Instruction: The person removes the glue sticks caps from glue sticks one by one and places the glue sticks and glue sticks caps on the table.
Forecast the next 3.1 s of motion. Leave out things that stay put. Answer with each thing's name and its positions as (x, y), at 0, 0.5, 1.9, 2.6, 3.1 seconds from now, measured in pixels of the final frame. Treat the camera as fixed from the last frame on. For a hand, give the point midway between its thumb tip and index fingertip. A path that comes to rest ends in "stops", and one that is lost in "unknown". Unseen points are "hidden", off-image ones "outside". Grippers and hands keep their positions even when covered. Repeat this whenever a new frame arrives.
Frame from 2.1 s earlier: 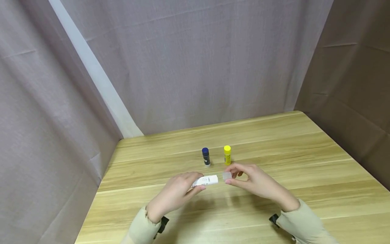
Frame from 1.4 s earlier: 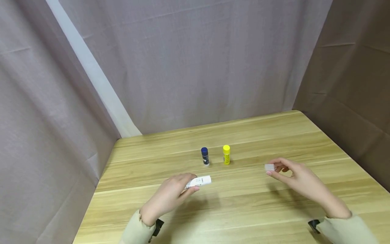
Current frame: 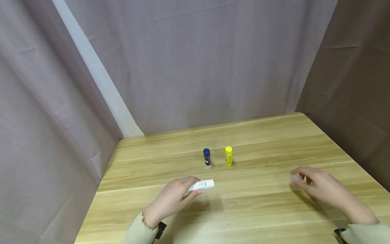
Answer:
white glue stick: (202, 186) (202, 187) (197, 180) (193, 179) (184, 181)
translucent glue stick cap: (296, 178) (300, 187) stops
left hand: (208, 186) (207, 188) (204, 183) (200, 181) (193, 183)
right hand: (295, 177) (299, 186) stops

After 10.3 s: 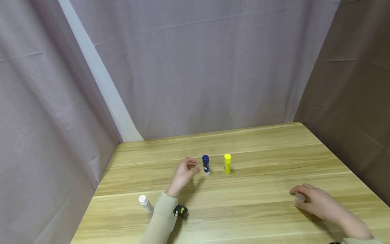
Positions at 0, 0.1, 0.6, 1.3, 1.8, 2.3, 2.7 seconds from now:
dark blue glue stick: (207, 167) (207, 167) (207, 167) (207, 167) (207, 167) (204, 158) (200, 149)
dark blue glue stick cap: (205, 159) (205, 159) (205, 159) (205, 160) (206, 159) (203, 150) (197, 141)
left hand: (205, 164) (206, 163) (214, 164) (216, 168) (217, 168) (214, 159) (211, 150)

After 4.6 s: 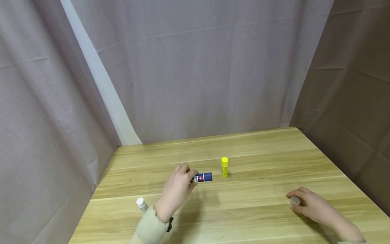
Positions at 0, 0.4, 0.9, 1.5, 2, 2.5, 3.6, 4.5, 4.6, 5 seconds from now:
dark blue glue stick: (197, 178) (199, 180) (199, 180) (203, 180) (206, 180) (208, 182) (207, 185) stops
dark blue glue stick cap: (208, 177) (209, 178) (209, 178) (214, 178) (216, 179) (219, 181) (219, 185) stops
left hand: (204, 178) (205, 180) (205, 180) (209, 180) (212, 180) (213, 182) (212, 186) stops
right hand: (293, 200) (289, 198) (269, 184) (230, 174) (222, 177) (221, 181) (222, 186) stops

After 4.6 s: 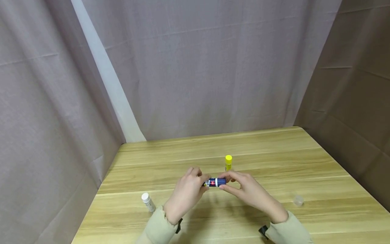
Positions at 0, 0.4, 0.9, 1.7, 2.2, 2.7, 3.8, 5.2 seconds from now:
dark blue glue stick: (210, 183) (211, 183) (211, 183) (211, 184) (211, 184) (211, 185) (213, 191) (212, 192)
dark blue glue stick cap: (222, 182) (222, 182) (222, 181) (223, 183) (223, 184) (223, 184) (225, 189) (224, 190)
left hand: (215, 183) (215, 183) (215, 183) (216, 184) (215, 185) (215, 186) (218, 191) (217, 192)
right hand: (225, 182) (226, 182) (226, 182) (226, 184) (226, 183) (225, 180) (225, 190) (226, 189)

